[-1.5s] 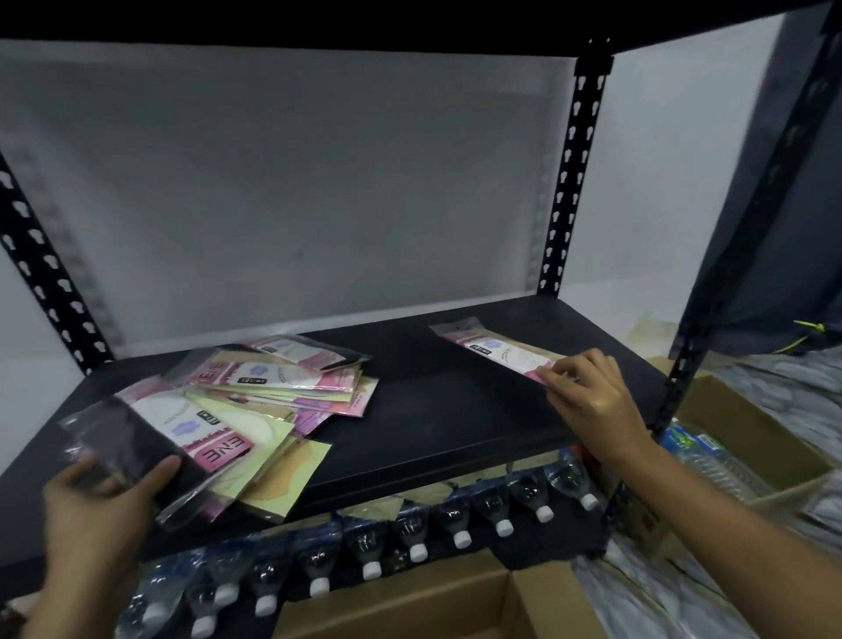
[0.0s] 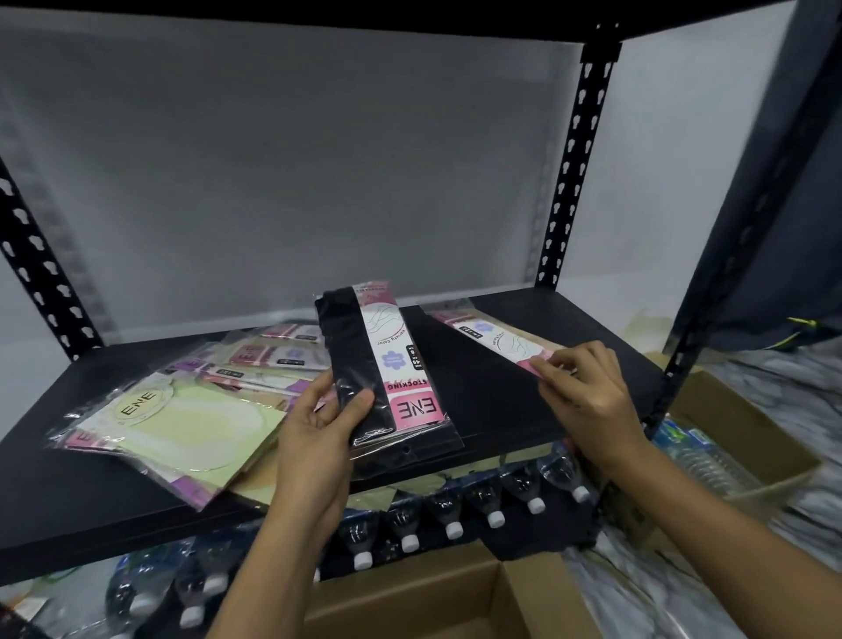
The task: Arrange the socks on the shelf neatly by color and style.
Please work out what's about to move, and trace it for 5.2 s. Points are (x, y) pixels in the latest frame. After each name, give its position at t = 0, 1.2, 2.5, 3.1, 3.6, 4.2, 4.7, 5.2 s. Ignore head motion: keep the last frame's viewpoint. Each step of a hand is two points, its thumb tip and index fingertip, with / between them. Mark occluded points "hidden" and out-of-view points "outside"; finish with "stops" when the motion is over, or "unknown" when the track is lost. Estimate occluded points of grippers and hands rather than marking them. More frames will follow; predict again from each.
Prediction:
beige stocking pack with pink label: (497, 337) (561, 343) (583, 347) stops
black stocking pack with pink label: (379, 365) (460, 372) (430, 411) (494, 360) (483, 367) (471, 368) (441, 347) (441, 347)
left hand: (370, 400)/(350, 371) (435, 405)/(413, 377) (308, 380)/(332, 372) (332, 396)/(336, 376) (339, 399)/(343, 384) (332, 397)/(336, 386) (309, 398)/(312, 387) (232, 405)/(232, 387)
right hand: (546, 369)/(540, 356) (588, 376)/(590, 366) (473, 375)/(463, 371) (520, 359)/(525, 356) (507, 363)/(517, 371) (502, 364)/(516, 375) (444, 355)/(448, 355) (388, 363)/(401, 348)

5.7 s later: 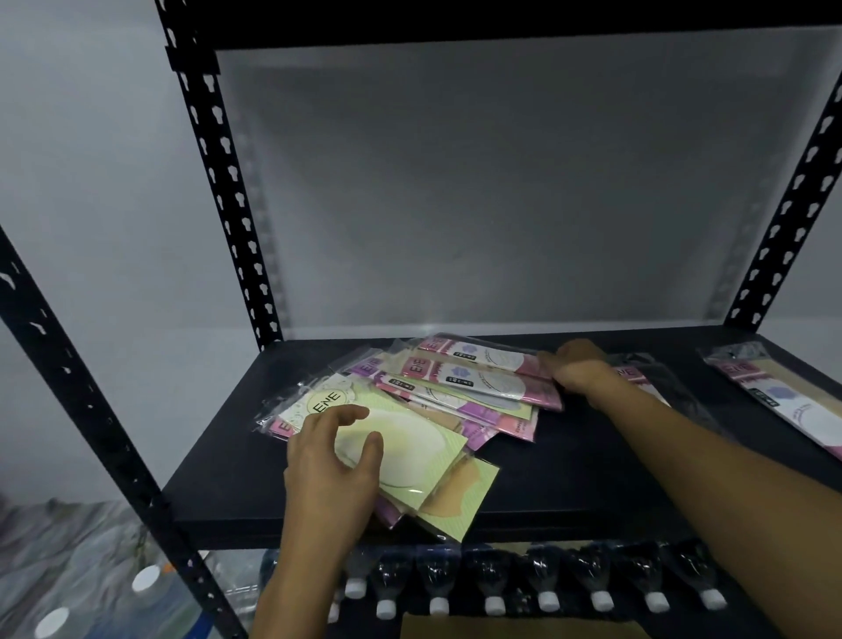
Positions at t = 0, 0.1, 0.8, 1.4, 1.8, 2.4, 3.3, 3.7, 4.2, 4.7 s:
black stocking pack with pink label: (484, 354) (483, 354) (497, 350) (541, 315) (598, 326) (645, 329) (670, 324) (668, 326) (703, 365) (713, 379)
beige stocking pack with pink label: (479, 379) (479, 379) (479, 379) (479, 379) (490, 383) (486, 382) (457, 359) (488, 391) (483, 442) (512, 426)
left hand: (377, 433)/(373, 413) (372, 433)/(369, 413) (378, 434)/(375, 411) (417, 427)/(418, 409) (462, 380)/(444, 386) (433, 373)/(414, 381) (433, 328)/(419, 316) (467, 387)/(456, 348) (469, 444)/(448, 402) (497, 425)/(475, 390)
right hand: (534, 357)/(551, 375) (534, 360)/(552, 377) (536, 354)/(545, 352) (596, 363)/(609, 346) (657, 406)/(666, 384) (704, 407)/(700, 386) (732, 404)/(746, 385) (714, 435)/(711, 414) (723, 511)/(736, 486) (727, 516)/(735, 492)

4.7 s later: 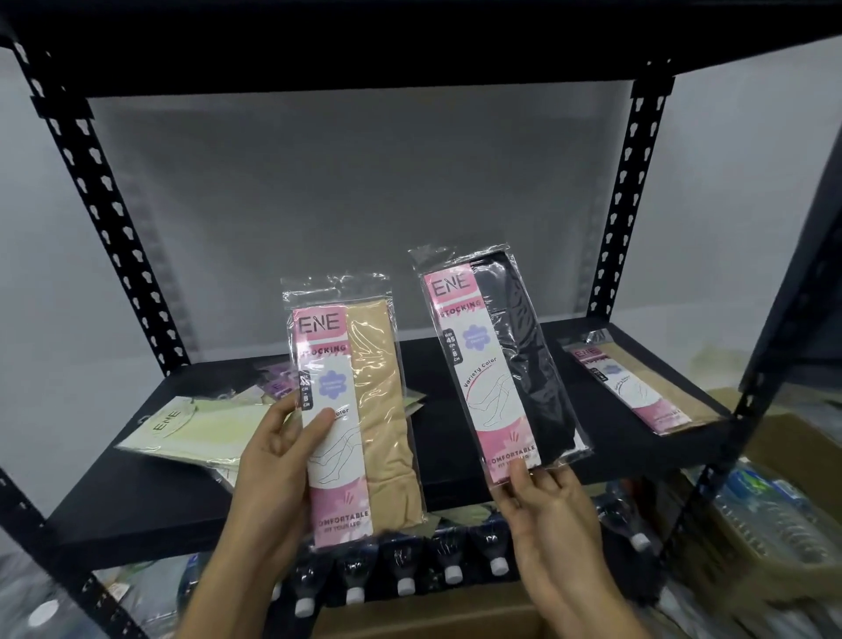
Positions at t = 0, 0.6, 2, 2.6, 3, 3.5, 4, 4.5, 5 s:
black stocking pack with pink label: (503, 364) (543, 356) (530, 399) stops
beige stocking pack with pink label: (355, 418) (367, 423) (417, 435) (503, 438) (549, 423) (643, 354) (642, 376) (636, 378) (612, 375)
left hand: (331, 417)/(323, 391) (343, 424)/(338, 400) (392, 427)/(383, 402) (479, 433)/(466, 406) (506, 438)/(491, 405) (468, 434)/(451, 401) (476, 449)/(450, 404) (432, 421)/(428, 400) (276, 395)/(267, 376)
right hand: (509, 467)/(515, 448) (543, 425)/(562, 410) (550, 438)/(564, 455) (537, 454)/(541, 430) (586, 448)/(586, 432) (669, 345)/(666, 347) (668, 363)/(673, 366) (630, 354)/(637, 350) (454, 377)/(457, 373)

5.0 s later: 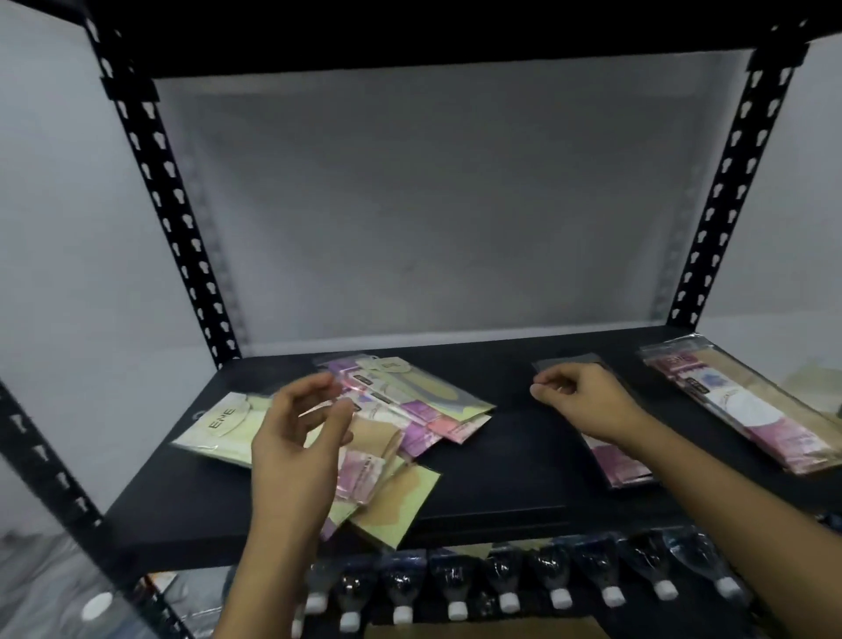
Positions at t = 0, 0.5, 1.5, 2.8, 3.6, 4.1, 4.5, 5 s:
white liner socks on green card: (237, 430) (237, 430) (258, 434) (336, 387) (372, 391) (364, 393) (373, 398) (390, 396)
gray liner socks on green card: (424, 387) (416, 389) (424, 397) (480, 394) (537, 394) (531, 427) (514, 436) (500, 470)
left hand: (347, 402)/(337, 380) (252, 441)/(242, 425) (288, 470)/(242, 464) (303, 453)/(295, 409) (344, 455)/(337, 423) (338, 456)/(331, 423) (343, 458)/(338, 426) (358, 455)/(354, 424)
right hand: (532, 389)/(535, 385) (456, 393)/(478, 398) (457, 421)/(477, 393) (524, 450)/(522, 427) (571, 427)/(560, 415) (559, 431)/(564, 433) (539, 442)/(559, 447) (491, 415)/(493, 418)

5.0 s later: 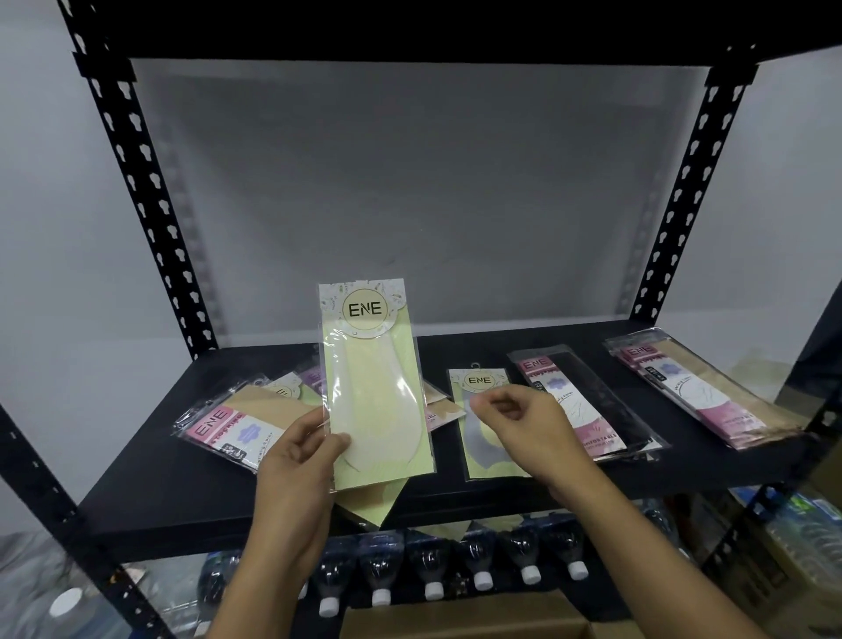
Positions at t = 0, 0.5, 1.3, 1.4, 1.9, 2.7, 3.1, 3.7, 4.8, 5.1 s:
white liner socks on green card: (375, 382) (408, 372) (496, 354) (511, 367) (505, 412) (497, 448) stops
beige stocking pack with purple label: (413, 386) (413, 386) (413, 386) (413, 386) (413, 386) (413, 386) (371, 373) (364, 373) (471, 333) (519, 337)
beige short stocking pack with pink label: hidden hidden (423, 418) (423, 418) (423, 418) (423, 418) (423, 418) (423, 418) (423, 418) (373, 397)
left hand: (344, 438)/(340, 409) (373, 433)/(367, 403) (375, 423)/(365, 399) (370, 422)/(360, 401) (360, 427)/(350, 405) (318, 414)/(315, 401) (313, 414)/(311, 401) (307, 412)/(306, 398) (383, 435)/(368, 411) (394, 443)/(375, 409)
right hand: (472, 399)/(473, 402) (452, 396)/(451, 385) (520, 379)/(521, 369) (534, 385)/(535, 378) (530, 410)/(539, 414) (458, 385)/(461, 391) (401, 378)/(433, 391) (393, 383)/(426, 375) (516, 383)/(526, 370) (546, 393)/(554, 381)

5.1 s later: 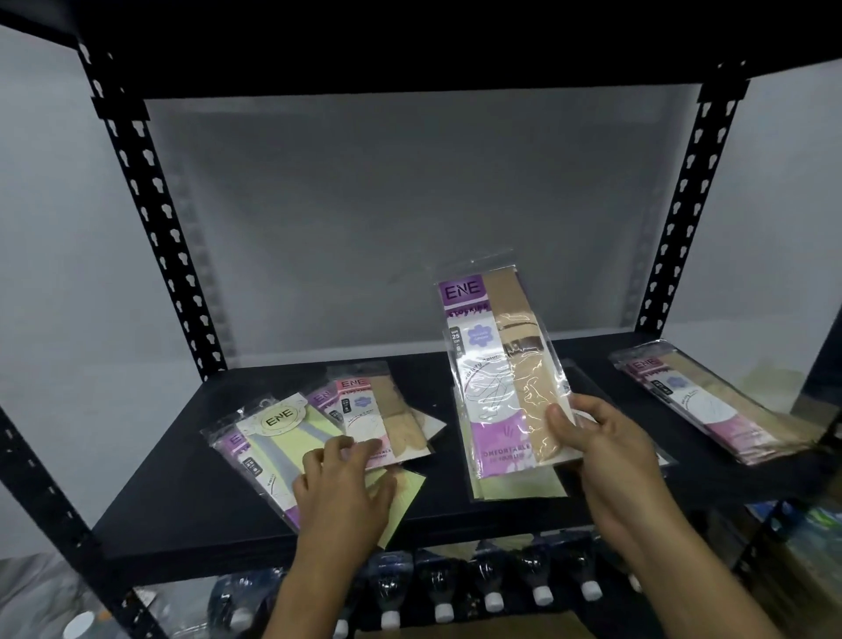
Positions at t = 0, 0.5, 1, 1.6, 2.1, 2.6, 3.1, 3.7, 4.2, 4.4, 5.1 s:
beige stocking pack with purple label: (505, 369) (505, 374) (497, 378) (494, 375) (485, 372) (492, 379) (498, 383) (490, 391) (487, 424) (489, 439) (457, 441)
beige short stocking pack with pink label: (378, 416) (376, 437) (359, 454) (328, 383) (316, 385) (321, 392) (334, 394) (341, 393) (332, 395) (330, 395) (319, 399)
left hand: (397, 464)/(379, 429) (370, 462)/(330, 439) (340, 465)/(321, 458) (312, 441)/(300, 418) (298, 444)/(281, 425) (299, 448)/(283, 427) (312, 447)/(299, 424) (321, 445)/(305, 422) (308, 447)/(295, 425) (304, 447)/(292, 425) (295, 453)/(280, 432)
right hand: (546, 412)/(554, 400) (547, 413)/(554, 398) (541, 416)/(552, 402) (533, 420)/(541, 407) (523, 422)/(532, 410) (529, 420)/(539, 408) (536, 424)/(547, 408) (525, 429)/(538, 415) (521, 445)/(532, 430) (524, 454)/(532, 443) (479, 459)/(487, 446)

